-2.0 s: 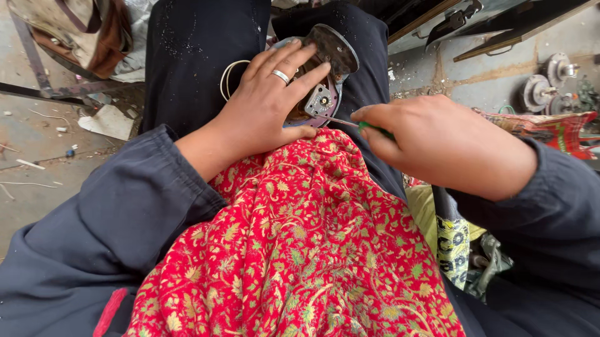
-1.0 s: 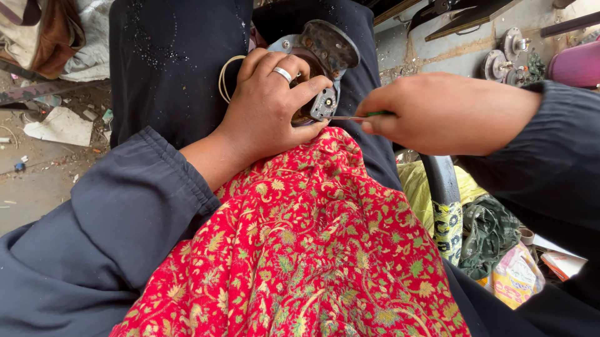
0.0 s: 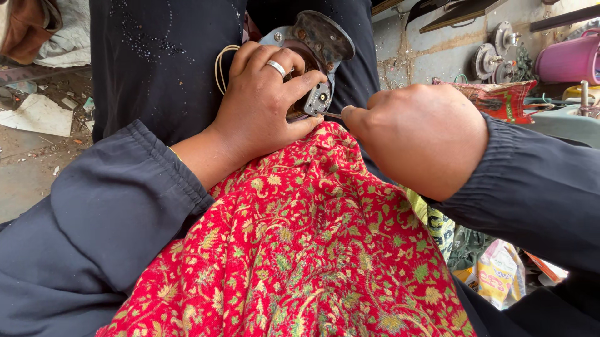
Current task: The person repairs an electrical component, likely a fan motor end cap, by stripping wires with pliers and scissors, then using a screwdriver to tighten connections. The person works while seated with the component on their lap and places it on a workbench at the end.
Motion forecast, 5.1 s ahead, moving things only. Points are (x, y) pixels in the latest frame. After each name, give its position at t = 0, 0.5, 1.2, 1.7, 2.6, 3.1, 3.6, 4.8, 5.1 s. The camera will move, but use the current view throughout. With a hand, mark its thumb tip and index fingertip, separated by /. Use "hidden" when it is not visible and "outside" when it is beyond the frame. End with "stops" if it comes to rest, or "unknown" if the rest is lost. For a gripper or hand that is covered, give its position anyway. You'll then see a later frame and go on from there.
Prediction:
blue-grey electric motor with mounting base: (301, 78) (301, 78) (300, 78) (300, 78) (301, 79) (306, 80) (306, 79) (304, 76) (276, 84)
small green-handled screwdriver: (339, 116) (341, 114) (336, 113) (338, 113) (338, 111) (339, 115) (334, 114) (335, 120) (459, 125)
left hand: (319, 120)/(322, 79) (318, 119)/(321, 78) (319, 121)/(319, 76) (318, 119)/(320, 78) (321, 119)/(321, 75) (323, 122)/(326, 77) (323, 119)/(326, 78) (310, 121)/(314, 76) (283, 120)/(270, 53)
right hand: (371, 134)/(372, 129) (364, 130)/(352, 115) (370, 134)/(359, 112) (356, 125)/(354, 113) (365, 143)/(356, 119) (378, 152)/(368, 130) (368, 145)/(359, 125) (358, 147)/(357, 124) (449, 141)/(469, 126)

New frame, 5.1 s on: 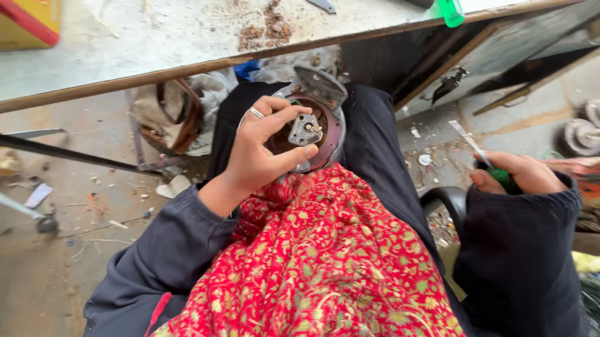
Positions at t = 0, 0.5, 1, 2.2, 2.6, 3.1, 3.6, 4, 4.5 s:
blue-grey electric motor with mounting base: (307, 129) (315, 134) (314, 151) outside outside outside outside outside outside
small green-handled screwdriver: (487, 163) (464, 84) hidden outside stops
dark-handled hammer: (420, 2) (420, 2) (420, 2) (420, 2) outside outside outside outside outside
left hand: (312, 150)/(305, 113) (288, 112)/(295, 89) (290, 125)/(307, 103) (292, 85)/outside (204, 21)/outside outside outside outside outside
right hand: (464, 171)/(478, 156) (463, 112)/(478, 70) unknown

